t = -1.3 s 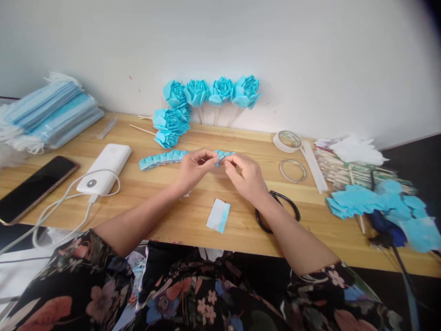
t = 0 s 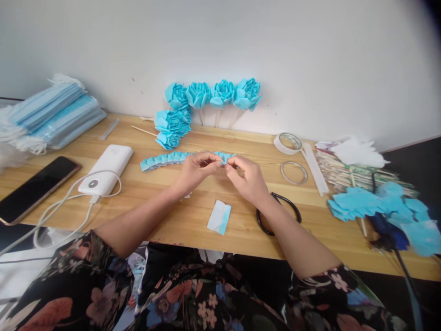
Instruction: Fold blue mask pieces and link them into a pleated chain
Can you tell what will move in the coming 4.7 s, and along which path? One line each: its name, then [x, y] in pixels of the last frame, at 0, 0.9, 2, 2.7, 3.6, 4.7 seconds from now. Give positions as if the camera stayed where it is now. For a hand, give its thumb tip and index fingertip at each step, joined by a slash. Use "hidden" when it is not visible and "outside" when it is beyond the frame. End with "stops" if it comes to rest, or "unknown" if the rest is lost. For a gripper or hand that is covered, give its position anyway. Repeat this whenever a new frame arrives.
folded blue mask petal: [224, 161] [212, 153] [221, 165] [222, 156] [221, 160] [207, 139]
small white tape backing scrap: hidden [209, 178] [204, 195] stops
left hand: [223, 163]/[222, 165] [206, 146]/[205, 153] [222, 157]/[219, 158] [218, 161]/[214, 167] [221, 165]/[218, 169] [202, 147]/[199, 154]
right hand: [227, 166]/[227, 172] [215, 179]/[212, 185] [224, 169]/[221, 152] [233, 160]/[231, 159] [227, 165]/[225, 170] [214, 176]/[210, 180]

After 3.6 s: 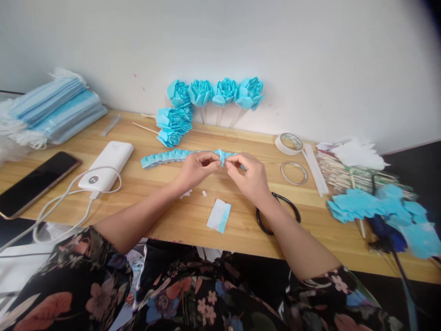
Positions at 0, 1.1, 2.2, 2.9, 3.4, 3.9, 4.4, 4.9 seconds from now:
folded blue mask petal: [222, 158] [209, 138] [227, 159] [296, 148] [283, 155] [264, 152] [258, 155] [258, 156]
pleated blue petal chain: [189, 154] [189, 154] [189, 154] [189, 154] [230, 155] [231, 152] [233, 154] [237, 155]
left hand: [222, 164]/[219, 168] [204, 145]/[200, 152] [222, 162]/[217, 167] [251, 160]/[250, 161] [248, 154]/[247, 155] [251, 147]/[249, 144] [248, 148]/[254, 146] [250, 149]/[257, 148]
right hand: [228, 164]/[226, 168] [215, 174]/[211, 178] [238, 158]/[235, 160] [302, 151]/[299, 156] [290, 157]/[287, 161] [272, 153]/[270, 157] [266, 157]/[266, 160] [265, 157]/[264, 160]

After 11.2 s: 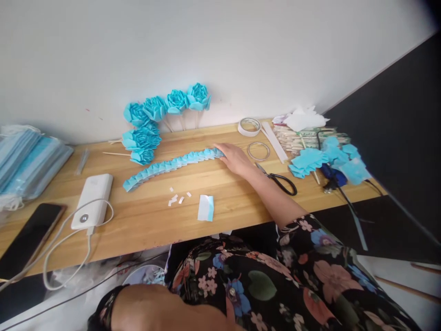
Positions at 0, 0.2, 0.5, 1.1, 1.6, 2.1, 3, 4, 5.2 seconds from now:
right hand: [223, 157]/[214, 145] [223, 154]/[214, 140] [224, 155]/[218, 137] [225, 159]/[223, 139] [226, 153]/[220, 140] [225, 153]/[220, 140] [224, 146]/[222, 138] [224, 145]/[220, 137] [226, 143]/[223, 135]

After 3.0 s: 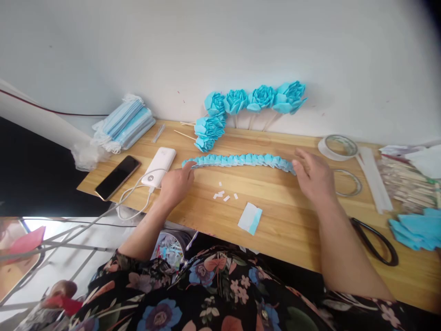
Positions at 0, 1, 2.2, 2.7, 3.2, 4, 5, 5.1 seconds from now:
white and blue mask rectangle: [250, 219] [250, 219] [250, 219] [250, 219] [250, 219] [250, 219] [258, 155] [256, 150]
left hand: [191, 171]/[192, 164] [210, 155]/[213, 153] [246, 154]/[246, 155] [259, 154]/[258, 157] [275, 157]/[275, 160] [261, 162]/[263, 161] [259, 158]/[258, 159] [256, 156]/[255, 158]
right hand: [294, 161]/[293, 151] [295, 161]/[292, 150] [300, 159]/[297, 148] [302, 159]/[299, 147] [307, 160]/[301, 146] [263, 191]/[268, 196] [270, 153]/[271, 153] [274, 150]/[268, 149]

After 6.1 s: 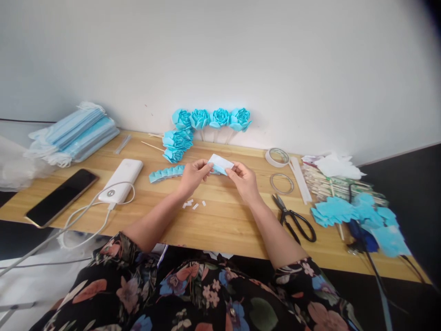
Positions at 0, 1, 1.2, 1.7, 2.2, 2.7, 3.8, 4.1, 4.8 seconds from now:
white and blue mask rectangle: [220, 165] [231, 201] [230, 200] [226, 201] stops
thin tape roll: [281, 183] [281, 184] [277, 180] [237, 186] [237, 175] [234, 178] [230, 170] [229, 172] [234, 173]
black scissors: [291, 218] [291, 218] [291, 218] [291, 218] [291, 218] [291, 218] [300, 224] [288, 224] [246, 209]
left hand: [214, 163]/[212, 171] [225, 193]/[217, 198] [226, 186]/[223, 186] [232, 186]/[237, 185] [226, 175]/[229, 186] [226, 179]/[227, 188] [222, 169]/[227, 184] [218, 166]/[229, 184] [224, 176]/[233, 188]
right hand: [226, 169]/[225, 165] [280, 181]/[279, 182] [279, 185]/[277, 186] [237, 182]/[234, 181] [250, 166]/[243, 170] [243, 173]/[236, 169] [294, 225]/[294, 206] [287, 226]/[265, 207] [248, 203]/[228, 201]

